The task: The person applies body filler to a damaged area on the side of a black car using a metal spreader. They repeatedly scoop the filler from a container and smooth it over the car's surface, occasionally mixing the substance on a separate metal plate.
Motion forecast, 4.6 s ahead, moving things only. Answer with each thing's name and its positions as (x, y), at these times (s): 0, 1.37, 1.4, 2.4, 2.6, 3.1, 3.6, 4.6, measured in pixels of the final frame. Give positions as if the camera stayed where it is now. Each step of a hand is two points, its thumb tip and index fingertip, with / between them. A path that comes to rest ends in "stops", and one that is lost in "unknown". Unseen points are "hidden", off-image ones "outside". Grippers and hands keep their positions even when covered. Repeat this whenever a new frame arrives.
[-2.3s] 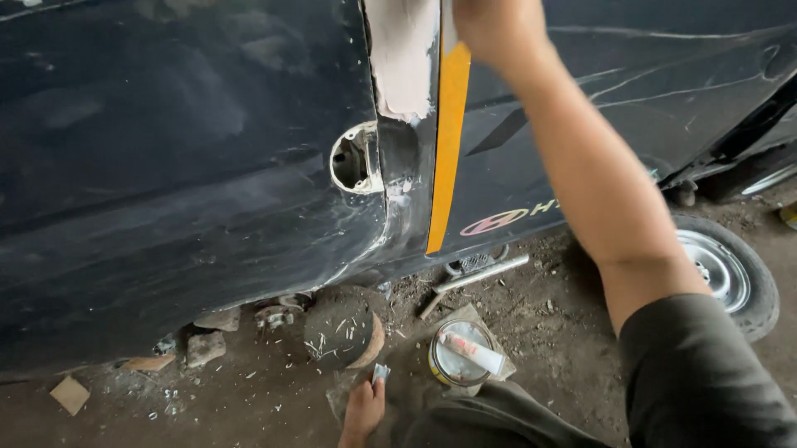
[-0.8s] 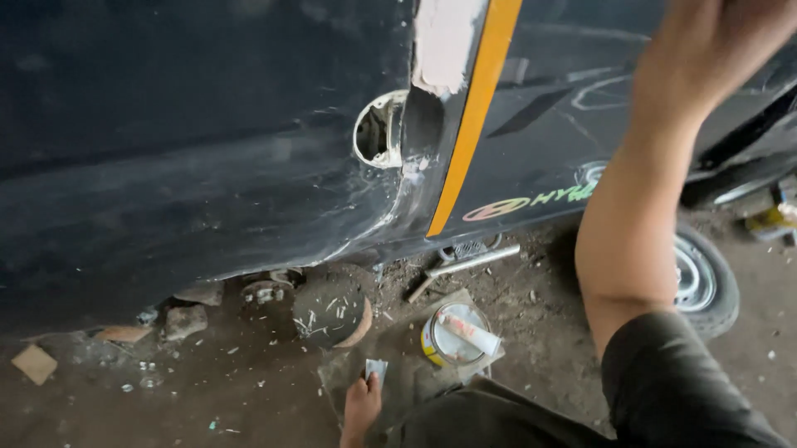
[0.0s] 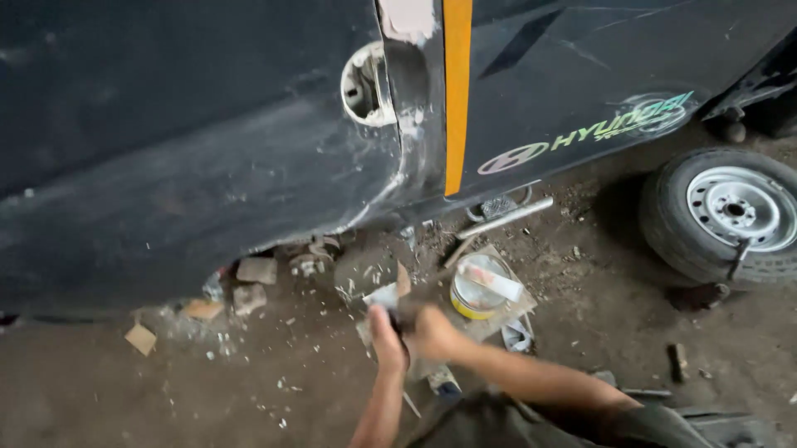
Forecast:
light grey metal spreader plate: (382, 299) (463, 330) (474, 347) (381, 394) (398, 411) (390, 368) (475, 399) (395, 407)
dark grey metal spreader: (403, 320) (495, 350) (498, 341) (461, 423) (439, 396) (453, 364) (478, 424) hidden
left hand: (376, 312)/(385, 300) (491, 353)/(466, 318) (496, 357)/(469, 320) (396, 414)/(394, 391) (400, 421)/(397, 396) (392, 402)/(379, 384) (465, 406)/(457, 395) (452, 410)/(433, 380)
right hand: (404, 326)/(394, 313) (499, 360)/(491, 355) (499, 342)/(492, 342) (466, 397)/(455, 374) (455, 395)/(449, 377) (460, 368)/(467, 371) (479, 412)/(480, 405) (419, 405)/(412, 380)

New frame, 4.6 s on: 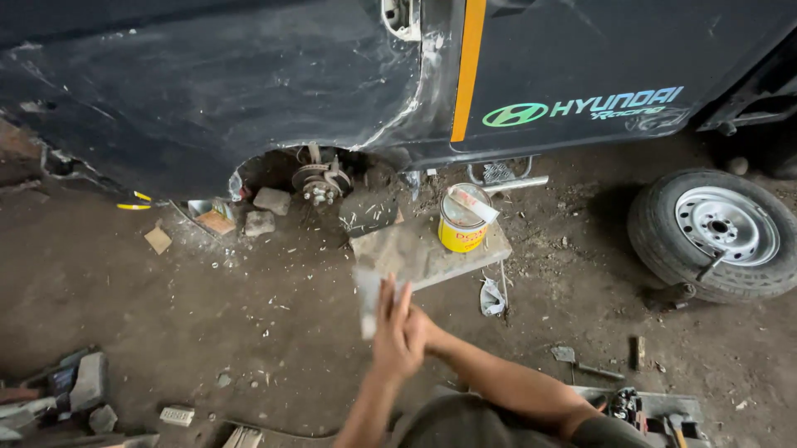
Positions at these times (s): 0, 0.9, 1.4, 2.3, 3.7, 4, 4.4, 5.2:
light grey metal spreader plate: (369, 302) (391, 286) (404, 262) (403, 266) (431, 297) (444, 299) (478, 294) (454, 289)
dark grey metal spreader: hidden (415, 328) (412, 285) (417, 303) (440, 326) (446, 339) (452, 288) (431, 283)
left hand: (416, 317)/(405, 288) (407, 298)/(387, 253) (386, 276)/(399, 256) (406, 273)/(407, 260) (400, 287)/(405, 286) (436, 300)/(437, 292) (422, 291)/(411, 298) (405, 254)/(419, 265)
right hand: (391, 327)/(390, 308) (431, 336)/(441, 333) (412, 299)/(411, 296) (422, 297)/(420, 298) (447, 304)/(457, 314) (441, 318)/(441, 322) (486, 271)/(473, 271) (467, 271)/(439, 267)

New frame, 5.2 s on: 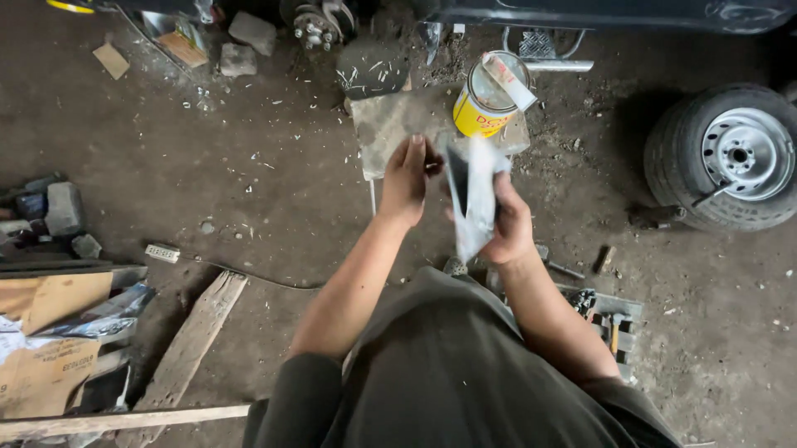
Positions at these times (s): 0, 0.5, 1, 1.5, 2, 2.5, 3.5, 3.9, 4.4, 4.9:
light grey metal spreader plate: (481, 195) (464, 125) (463, 144) (366, 138) (382, 139) (361, 160) (359, 171) (347, 167) (347, 195) (404, 193)
dark grey metal spreader: (456, 184) (439, 163) (423, 144) (451, 190) (412, 210) (370, 219) (351, 204) (362, 218) (387, 186) (413, 225)
left hand: (426, 142)/(439, 157) (520, 269)/(514, 216) (392, 171)/(404, 116) (343, 178)/(361, 93) (385, 164)/(380, 113) (299, 162)/(359, 120) (328, 186)/(358, 160) (338, 185)/(347, 163) (355, 204)/(357, 189) (382, 198)/(385, 196)
right hand: (502, 178)/(467, 166) (495, 142)/(484, 152) (497, 160)/(476, 152) (459, 212)/(462, 201) (409, 215)/(399, 182) (374, 231)/(354, 198) (368, 207)/(357, 197) (359, 216)/(353, 195) (402, 177)/(394, 154) (424, 218)/(428, 209)

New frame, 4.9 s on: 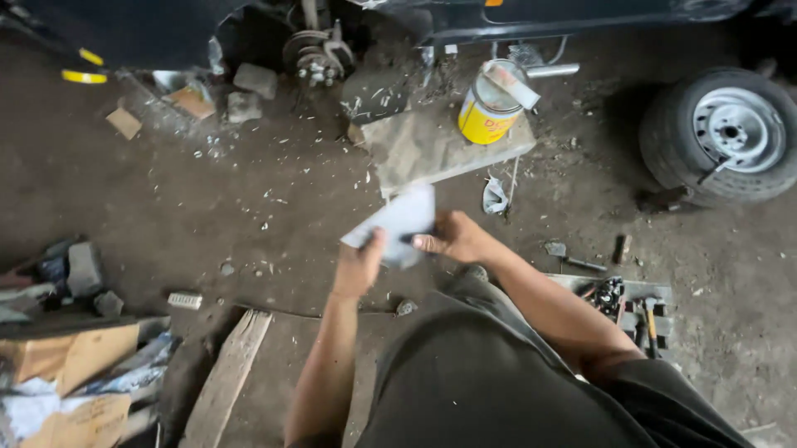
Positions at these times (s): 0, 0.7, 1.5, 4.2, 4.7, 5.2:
light grey metal spreader plate: (396, 221) (475, 184) (469, 126) (431, 79) (435, 96) (437, 98)
dark grey metal spreader: (408, 251) (505, 191) (493, 124) hidden hidden hidden
left hand: (376, 229)/(378, 227) (451, 192)/(449, 193) (457, 129)/(459, 130) (408, 72)/(413, 69) (413, 91)/(412, 87) (420, 110)/(418, 88)
right hand: (418, 244)/(421, 234) (519, 200)/(538, 207) (506, 115)/(506, 124) unknown

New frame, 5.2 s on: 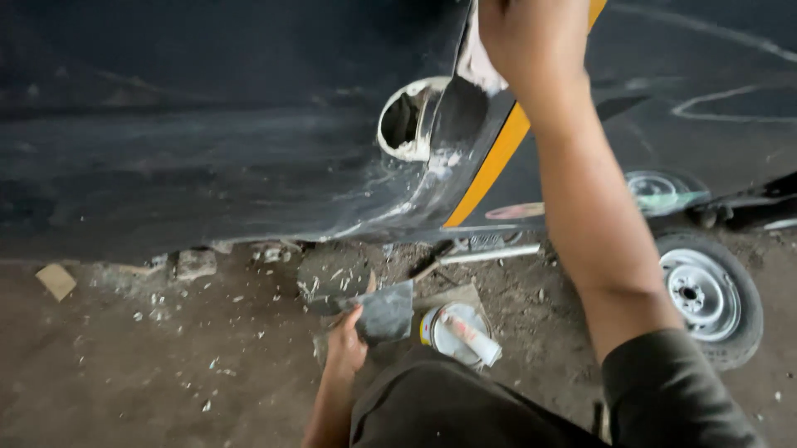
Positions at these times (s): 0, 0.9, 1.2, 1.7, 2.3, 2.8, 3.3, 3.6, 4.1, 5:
dark grey metal spreader: hidden (477, 55) (496, 57) (491, 55) (501, 51) (517, 56) (503, 55) (507, 56) (513, 53) (473, 82)

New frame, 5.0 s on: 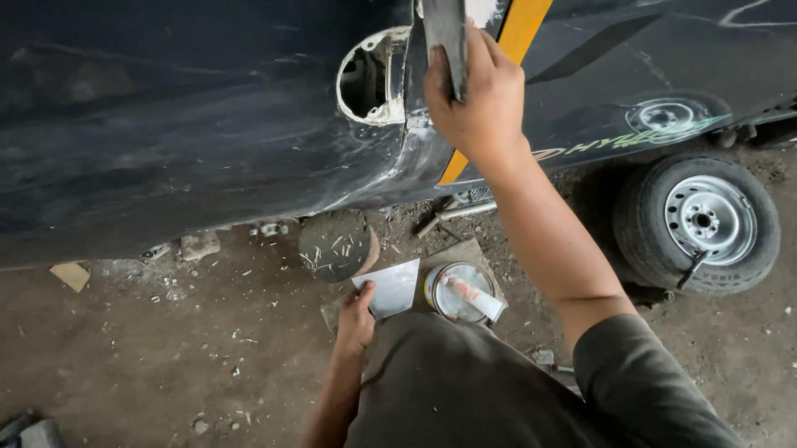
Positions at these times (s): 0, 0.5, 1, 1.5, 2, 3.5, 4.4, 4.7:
light grey metal spreader plate: (390, 287) (386, 290) (386, 293) (380, 283) (414, 215) (394, 245) (360, 206) (340, 211)
dark grey metal spreader: (446, 40) (444, 46) (428, 55) (410, 145) (436, 256) (390, 294) (377, 240) (365, 245)
left hand: (364, 303)/(372, 283) (367, 292)/(371, 285) (367, 293)/(370, 287) (357, 277)/(354, 273) (413, 238)/(414, 233) (378, 266)/(388, 253) (358, 226)/(351, 206) (342, 235)/(328, 213)
right hand: (439, 51)/(452, 29) (436, 67)/(447, 54) (422, 80)/(429, 50) (413, 164)/(418, 152) (450, 217)/(431, 210) (439, 212)/(408, 216) (380, 256)/(364, 224) (367, 257)/(346, 221)

